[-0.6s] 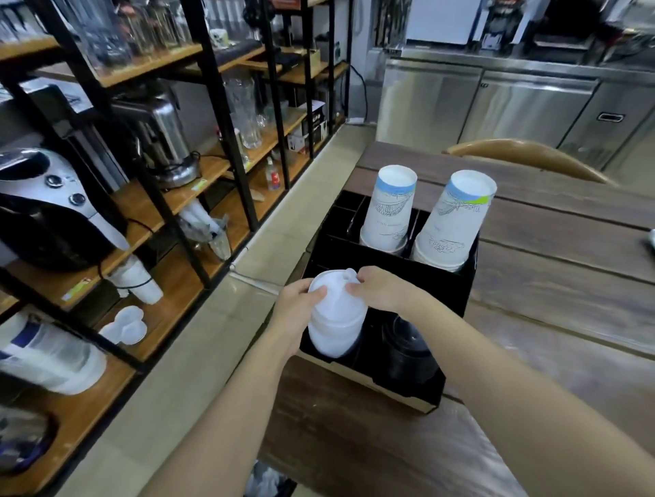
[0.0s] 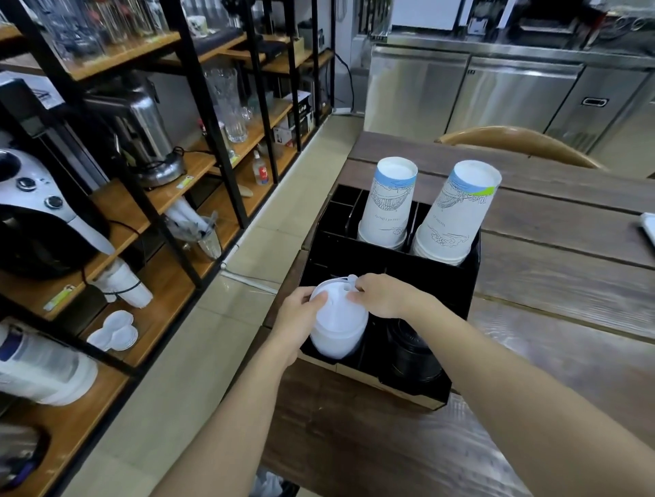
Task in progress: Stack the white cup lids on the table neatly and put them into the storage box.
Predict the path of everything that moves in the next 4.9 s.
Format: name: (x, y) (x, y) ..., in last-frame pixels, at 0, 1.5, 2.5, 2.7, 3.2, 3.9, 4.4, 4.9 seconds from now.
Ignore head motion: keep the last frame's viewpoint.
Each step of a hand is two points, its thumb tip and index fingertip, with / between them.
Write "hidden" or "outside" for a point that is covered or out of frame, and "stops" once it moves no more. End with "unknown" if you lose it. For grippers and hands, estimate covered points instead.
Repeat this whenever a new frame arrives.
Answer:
left hand: (323, 291)/(326, 288) (455, 166)/(464, 168) (480, 210)/(483, 192) (426, 197)/(428, 195) (369, 182)/(366, 171) (384, 180)/(388, 166) (386, 224)/(384, 211) (416, 297)/(397, 277)
right hand: (349, 289)/(363, 295) (439, 249)/(467, 204) (438, 241)/(474, 189) (451, 246)/(511, 194) (396, 234)/(416, 181) (371, 246)/(397, 192) (423, 244)/(425, 234) (436, 308)/(444, 310)

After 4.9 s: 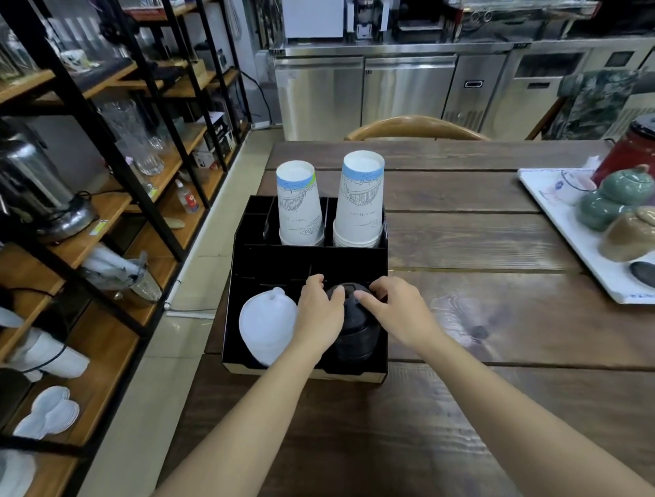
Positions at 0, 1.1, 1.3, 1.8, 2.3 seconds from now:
left hand: (338, 283)/(321, 270) (347, 291)/(335, 278) (321, 276)/(316, 262) (261, 307)/(245, 297) (264, 304)/(260, 295)
right hand: (356, 289)/(367, 289) (358, 292)/(368, 279) (352, 270)/(360, 259) (282, 310)/(286, 281) (284, 312)/(293, 288)

